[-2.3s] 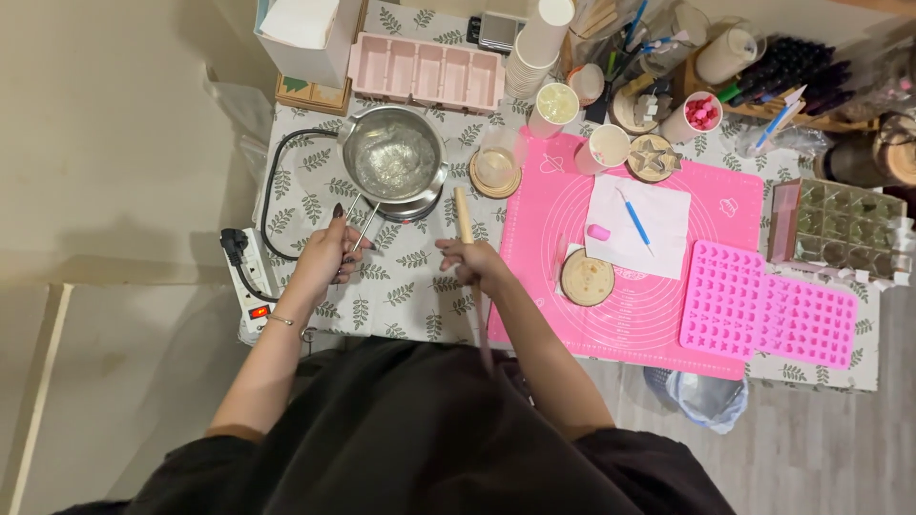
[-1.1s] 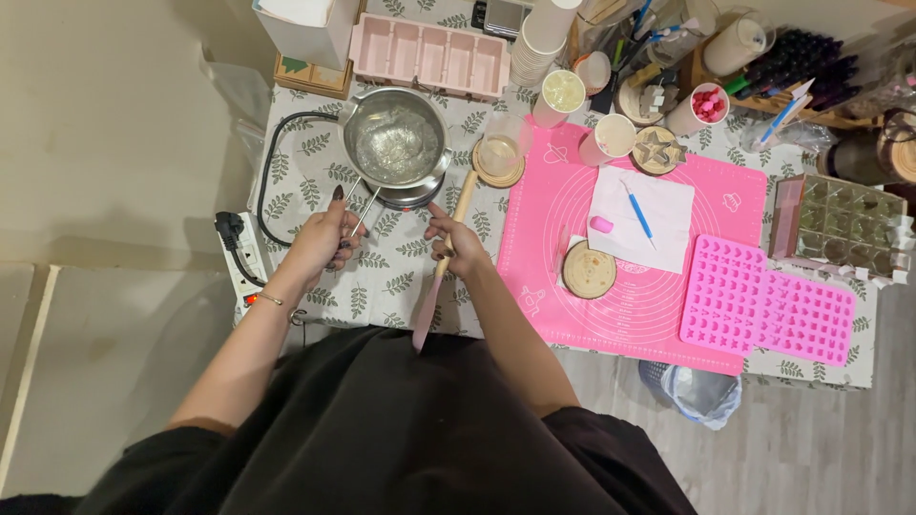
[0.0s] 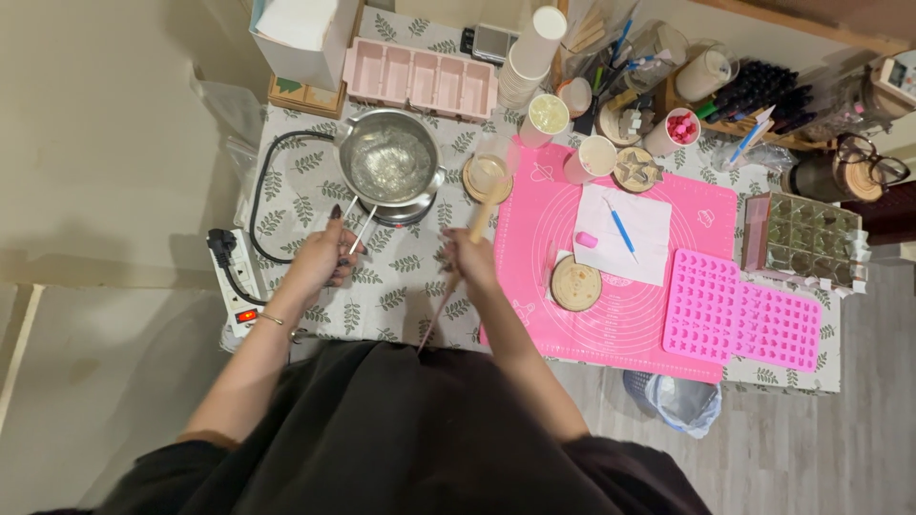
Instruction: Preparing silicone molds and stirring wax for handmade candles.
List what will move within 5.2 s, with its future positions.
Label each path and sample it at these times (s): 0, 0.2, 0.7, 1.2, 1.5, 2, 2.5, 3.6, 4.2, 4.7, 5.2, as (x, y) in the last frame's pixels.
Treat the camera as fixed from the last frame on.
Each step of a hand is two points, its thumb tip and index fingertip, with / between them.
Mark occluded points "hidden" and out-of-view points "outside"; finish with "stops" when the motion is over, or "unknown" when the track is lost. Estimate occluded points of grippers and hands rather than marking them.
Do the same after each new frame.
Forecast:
pink silicone spatula with wooden handle: (465, 255) (509, 249) (460, 171) (416, 156) (400, 155) (401, 165) (400, 179) (410, 180) (417, 155) (416, 192) (375, 154)
right hand: (451, 233)/(444, 235) (508, 229)/(496, 238) (453, 165)/(450, 168) (408, 168)/(405, 159) (392, 156)/(387, 154) (393, 169)/(388, 163) (391, 182)/(387, 178) (403, 181)/(403, 180) (401, 150)/(404, 153) (406, 192)/(402, 187) (367, 154)/(382, 159)

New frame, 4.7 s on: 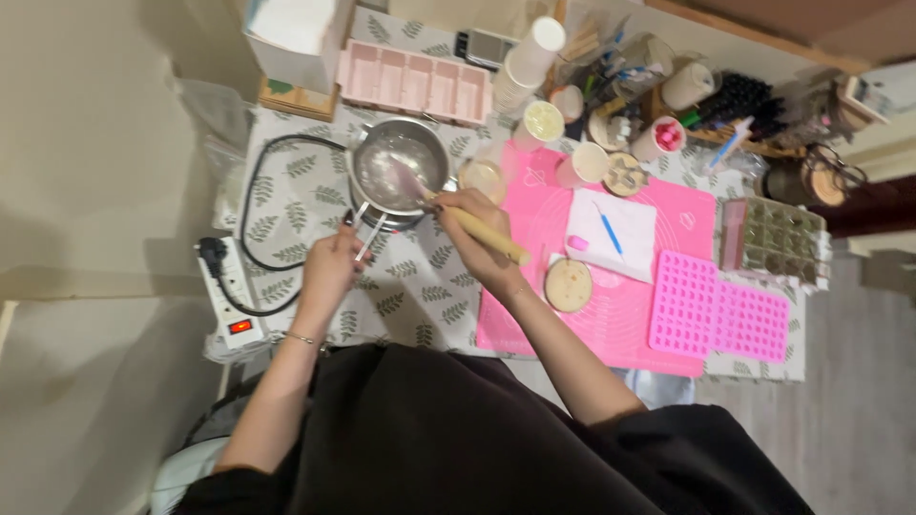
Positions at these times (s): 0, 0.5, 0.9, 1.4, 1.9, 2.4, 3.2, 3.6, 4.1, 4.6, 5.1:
pink silicone spatula with wooden handle: (449, 212) (405, 174) (464, 177) (438, 179) (452, 197) (451, 184) (455, 127) (514, 149) (511, 158) (505, 160) (496, 161)
right hand: (441, 212)/(435, 207) (398, 173)/(412, 178) (451, 171)/(445, 169) (426, 175)/(419, 169) (440, 191)/(433, 185) (439, 184)/(431, 182) (439, 135)/(440, 132) (516, 141)/(506, 142) (519, 149)/(507, 150) (522, 150)/(511, 151) (507, 149)/(494, 153)

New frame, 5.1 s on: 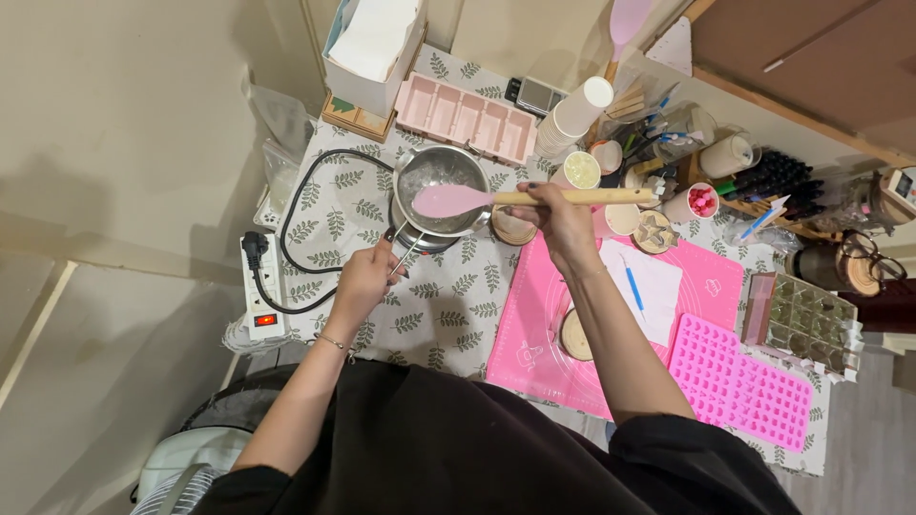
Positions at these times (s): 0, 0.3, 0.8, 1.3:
pink silicone spatula with wooden handle: (530, 199) (505, 200) (515, 192) (507, 181)
right hand: (542, 189)/(528, 191) (505, 194)/(493, 191) (506, 195)/(497, 189) (491, 182)/(486, 180)

